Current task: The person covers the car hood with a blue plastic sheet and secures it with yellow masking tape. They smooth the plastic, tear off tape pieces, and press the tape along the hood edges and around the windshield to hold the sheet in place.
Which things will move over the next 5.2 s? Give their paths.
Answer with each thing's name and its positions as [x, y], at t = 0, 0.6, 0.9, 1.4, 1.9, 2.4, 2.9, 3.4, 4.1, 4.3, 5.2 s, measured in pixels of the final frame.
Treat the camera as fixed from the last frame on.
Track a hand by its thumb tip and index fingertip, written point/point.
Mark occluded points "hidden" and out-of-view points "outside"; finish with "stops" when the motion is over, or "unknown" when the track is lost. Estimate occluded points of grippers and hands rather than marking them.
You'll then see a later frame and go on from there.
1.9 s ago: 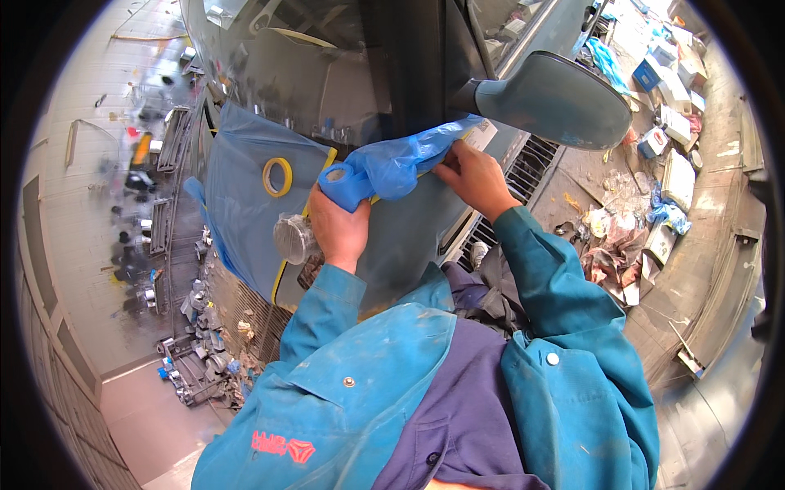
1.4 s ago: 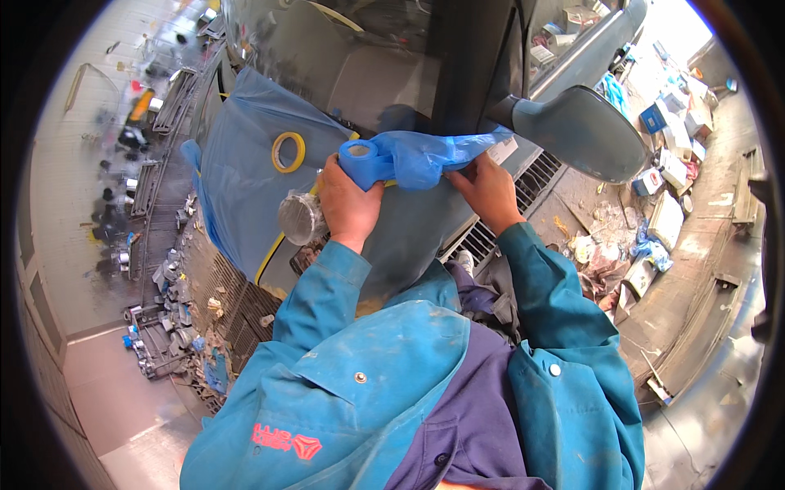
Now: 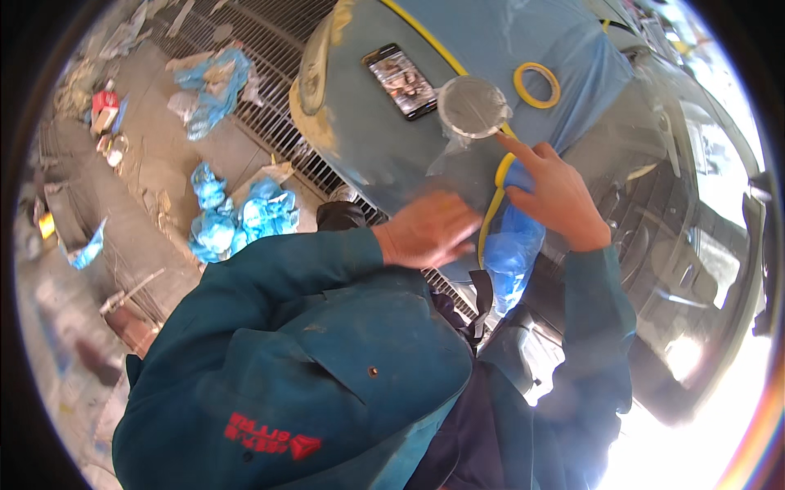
blue masking film roll with yellow tape edge: [516, 178] [540, 188] [537, 186] [549, 194] [543, 186] [538, 182] [540, 179] [595, 191] [589, 140] [585, 138] [599, 150]
blue plastic sheet with yellow taped edge: [512, 251] [515, 264] [514, 260] [520, 260] [523, 259] [522, 259] [529, 257] [534, 248] [540, 234] stops
left hand: [461, 254]/[482, 223] [459, 286]/[476, 265] [462, 276]/[480, 257] [463, 271]/[482, 251] [468, 272]/[495, 246] [478, 262]/[505, 227] [505, 261]/[523, 203] [504, 258]/[522, 203] [512, 251]/[527, 195] [511, 250]/[528, 195] [534, 223]/[545, 168]
right hand: [520, 191]/[503, 136] [540, 199]/[524, 162] [538, 195]/[526, 162] [547, 195]/[545, 170] [546, 186]/[540, 161] [543, 185]/[536, 159] [542, 186]/[540, 153] [587, 182]/[604, 170] [578, 124]/[596, 118] [574, 124]/[591, 118] [589, 133]/[605, 123]

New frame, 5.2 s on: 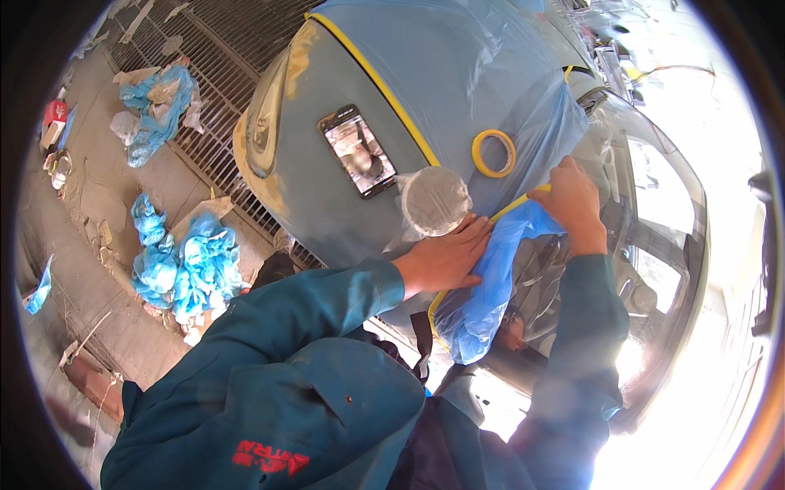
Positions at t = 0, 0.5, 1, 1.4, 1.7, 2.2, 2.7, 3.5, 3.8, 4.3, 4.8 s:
blue masking film roll with yellow tape edge: [546, 209] [601, 178] [575, 165] [576, 168] [583, 176] [580, 168] [655, 187] hidden hidden [452, 465] [426, 382]
blue plastic sheet with yellow taped edge: [487, 288] [496, 250] [491, 269] [479, 284] [478, 290] [476, 292] [521, 224] [562, 266] [547, 264] [603, 309] [521, 325]
left hand: [479, 282]/[492, 230] [473, 278]/[488, 227] [538, 238]/[535, 190] [586, 213]/[570, 165] [596, 208]/[581, 159] [593, 204]/[577, 155] [585, 180]/[567, 150] [566, 173]/[557, 132] [578, 174]/[581, 134] [555, 336]/[555, 356] [563, 356]/[563, 371]
right hand: [537, 194]/[554, 183] [591, 160]/[606, 152] [569, 154]/[579, 142] [575, 151]/[579, 143] [582, 149]/[584, 145] [583, 135]/[586, 135] [672, 172]/[673, 186] [657, 455]/[654, 451] [594, 486]/[599, 475] [481, 458]/[490, 426] [461, 361]/[484, 335]

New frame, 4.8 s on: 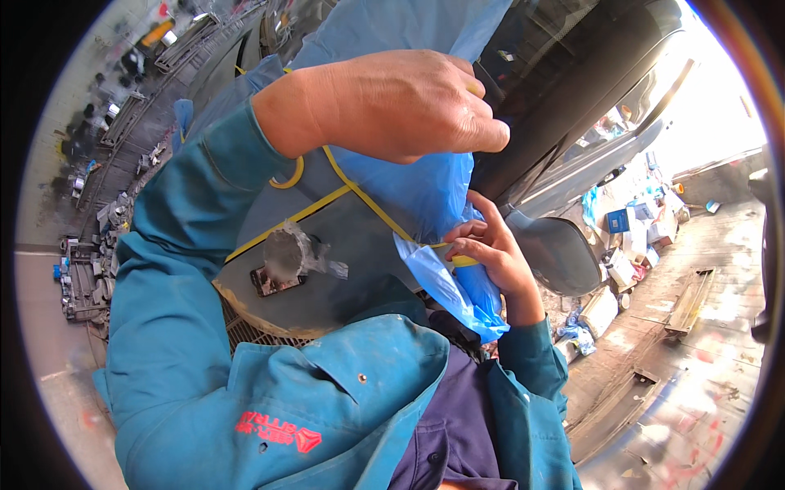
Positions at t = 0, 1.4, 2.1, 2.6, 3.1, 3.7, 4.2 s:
blue masking film roll with yellow tape edge: [476, 284] [515, 282] [514, 292] [520, 284] [493, 323] [493, 309] [502, 292]
blue plastic sheet with yellow taped edge: [411, 178] [400, 111] [400, 125] [396, 126] [259, 131] [241, 166] [336, 114]
left hand: [449, 129]/[465, 135] outside outside unknown
right hand: [459, 244]/[461, 195] [506, 226]/[501, 200] [513, 247]/[516, 247] [521, 223]/[517, 205] [475, 285]/[471, 282] [446, 243]/[449, 234] [487, 238]/[482, 237]

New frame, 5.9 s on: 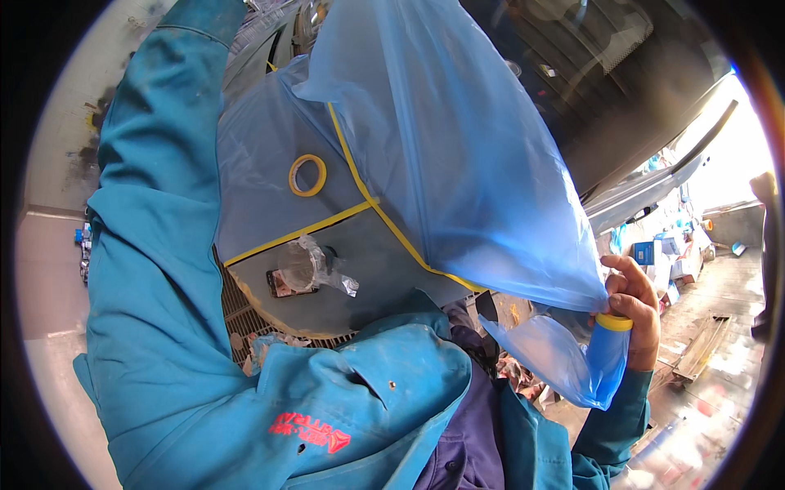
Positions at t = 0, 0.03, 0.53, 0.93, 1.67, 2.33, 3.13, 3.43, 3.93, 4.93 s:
blue masking film roll with yellow tape edge: [607, 349] [608, 350] [602, 338] [622, 326] [635, 309] [649, 310] [675, 250] [690, 229] [678, 309] [226, 178]
blue plastic sheet with yellow taped edge: [454, 165] [455, 166] [443, 163] [475, 160] [479, 151] [469, 143] [497, 136] [508, 122] [491, 96] [491, 96]
left hand: outside outside outside outside outside outside outside outside [234, 8]/[233, 4] [230, 190]/[206, 178]
right hand: [619, 299]/[606, 271] [617, 296]/[601, 268] [590, 272]/[559, 228] [657, 284]/[653, 215] [674, 251]/[652, 182] [675, 254]/[632, 157] [721, 212]/[699, 159] [722, 203]/[709, 166] [715, 261]/[705, 225] [320, 185]/[311, 176]

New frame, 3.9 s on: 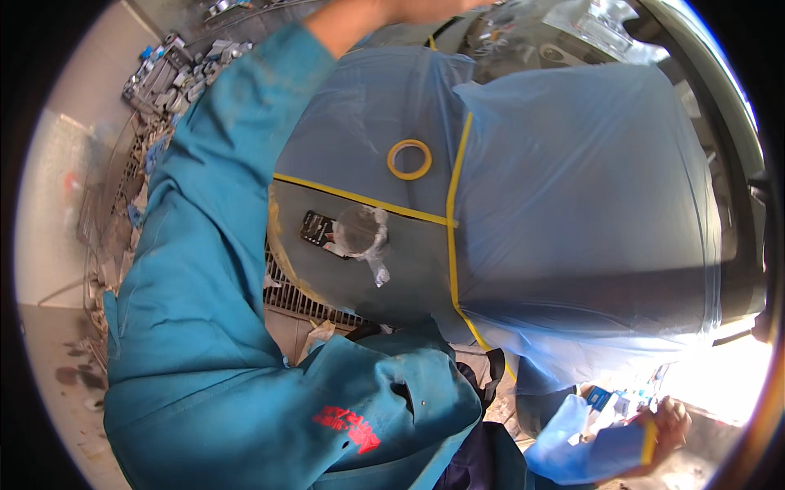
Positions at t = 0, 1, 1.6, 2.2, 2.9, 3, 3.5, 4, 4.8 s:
blue masking film roll with yellow tape edge: [623, 446] [338, 107] [368, 127] [360, 131] stops
yellow masking tape roll: [410, 159] [409, 160] [439, 151] [444, 274] [447, 332] [452, 335] [443, 355] [431, 352] [392, 355]
left hand: outside [339, 120]/[323, 93] [368, 139]/[352, 101] [390, 289]/[402, 243] [425, 324]/[436, 302] [428, 326]/[437, 304] [420, 371]/[430, 355] [404, 357]/[418, 348] [385, 340]/[394, 321]
right hand: [669, 425]/[676, 399] [418, 177]/[415, 163] [442, 176]/[437, 167] [464, 319]/[462, 301] [475, 360]/[459, 341] [479, 360]/[466, 342] [476, 362]/[461, 365] [453, 372]/[443, 354] [400, 379]/[391, 367]

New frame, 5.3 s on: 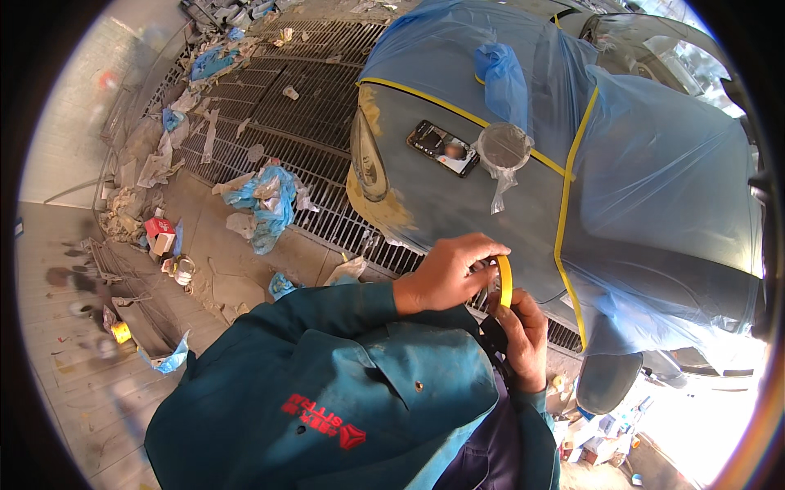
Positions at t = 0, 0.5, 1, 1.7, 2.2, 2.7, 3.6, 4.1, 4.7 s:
left hand: [490, 266]/[505, 250] [488, 262]/[495, 260] [490, 279]/[493, 282] [486, 265]/[491, 250] [487, 269]/[491, 261] [487, 272]/[489, 270] [488, 282]/[492, 292] [488, 280]/[492, 262] [487, 277]/[502, 258]

